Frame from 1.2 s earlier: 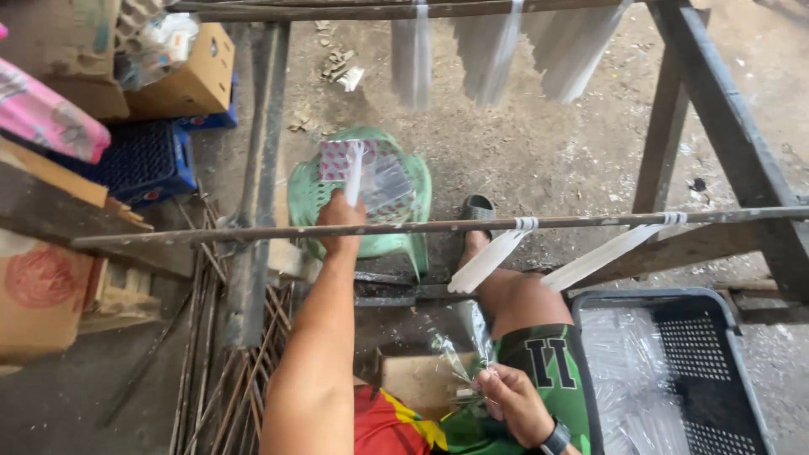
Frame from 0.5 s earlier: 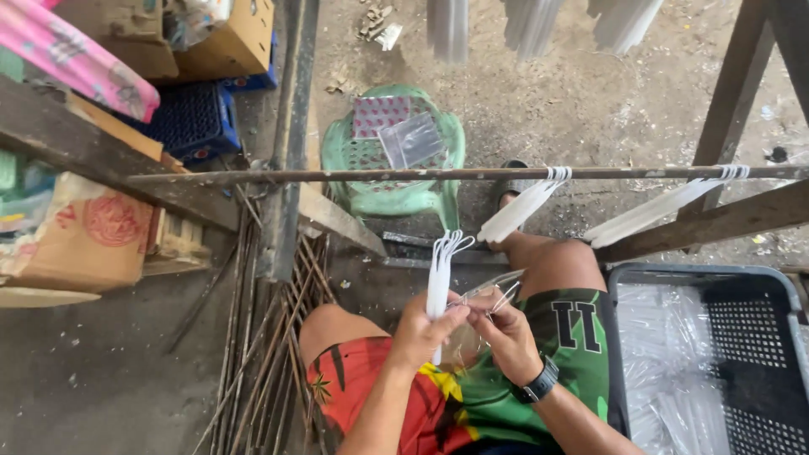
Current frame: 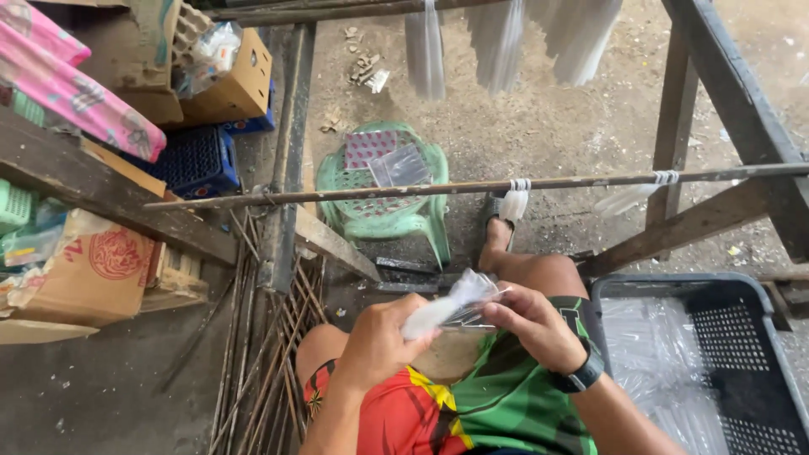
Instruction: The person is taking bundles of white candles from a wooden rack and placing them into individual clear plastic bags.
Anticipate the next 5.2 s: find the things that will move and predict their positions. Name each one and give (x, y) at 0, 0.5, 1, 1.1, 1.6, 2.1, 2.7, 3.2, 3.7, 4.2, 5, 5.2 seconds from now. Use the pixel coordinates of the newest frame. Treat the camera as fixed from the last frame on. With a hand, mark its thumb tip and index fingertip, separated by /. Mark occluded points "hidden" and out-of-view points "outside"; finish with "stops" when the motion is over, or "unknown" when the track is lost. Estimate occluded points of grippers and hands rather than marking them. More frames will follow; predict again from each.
bundle of white candles: (436, 312) (427, 293) (433, 292) (442, 295) (433, 295) (443, 300) (406, 303) (456, 327) (448, 335) (442, 327) (480, 316) (490, 308)
clear plastic bag: (471, 306) (456, 305) (465, 288) (468, 316) (475, 321) (472, 323) (459, 290) (478, 279) (485, 283) (442, 303) (480, 327) (490, 317)
left hand: (439, 334)/(432, 315) (442, 315)/(426, 320) (462, 317)/(459, 313) (474, 317)/(463, 310) (459, 308)/(453, 306) (470, 314)/(462, 315) (436, 311)/(435, 316) (468, 360)/(468, 343) (456, 354)/(461, 368) (423, 309)/(451, 321) (443, 341)/(477, 328) (473, 378)/(472, 354)
right hand: (486, 307)/(474, 310) (478, 324)/(462, 307) (469, 302)/(478, 314) (477, 293)/(490, 325) (470, 301)/(467, 307) (477, 301)/(477, 316) (484, 291)/(480, 282) (483, 283)/(485, 282) (442, 342)/(430, 333) (453, 308)/(447, 307) (506, 306)/(475, 295) (498, 312)/(494, 299)

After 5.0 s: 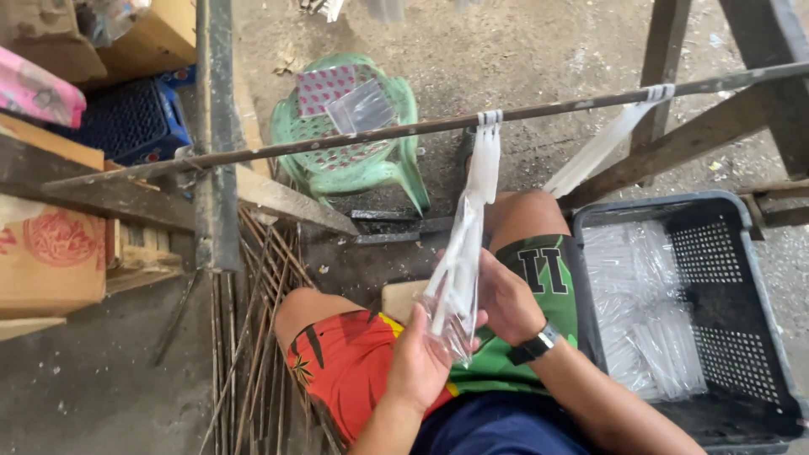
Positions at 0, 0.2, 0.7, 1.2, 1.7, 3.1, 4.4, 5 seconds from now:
bundle of white candles: (456, 273) (467, 262) (462, 266) (480, 262) (486, 270) (501, 326) (626, 326) (607, 329)
clear plastic bag: (456, 284) (467, 271) (455, 279) (473, 275) (480, 282) (499, 315) (626, 326) (607, 329)
left hand: (418, 304)/(454, 284) (452, 336)/(452, 309) (437, 342)/(448, 328) (427, 314)/(426, 292) (471, 322)/(470, 314) (462, 264)/(464, 256) (487, 254)/(480, 246) (470, 246)/(466, 245)
right hand: (482, 260)/(450, 250) (475, 265)/(471, 251) (465, 279)/(452, 251) (477, 274)/(473, 253) (482, 275)/(480, 252) (490, 309)/(479, 308) (656, 332)/(644, 325) (617, 318)/(628, 313)

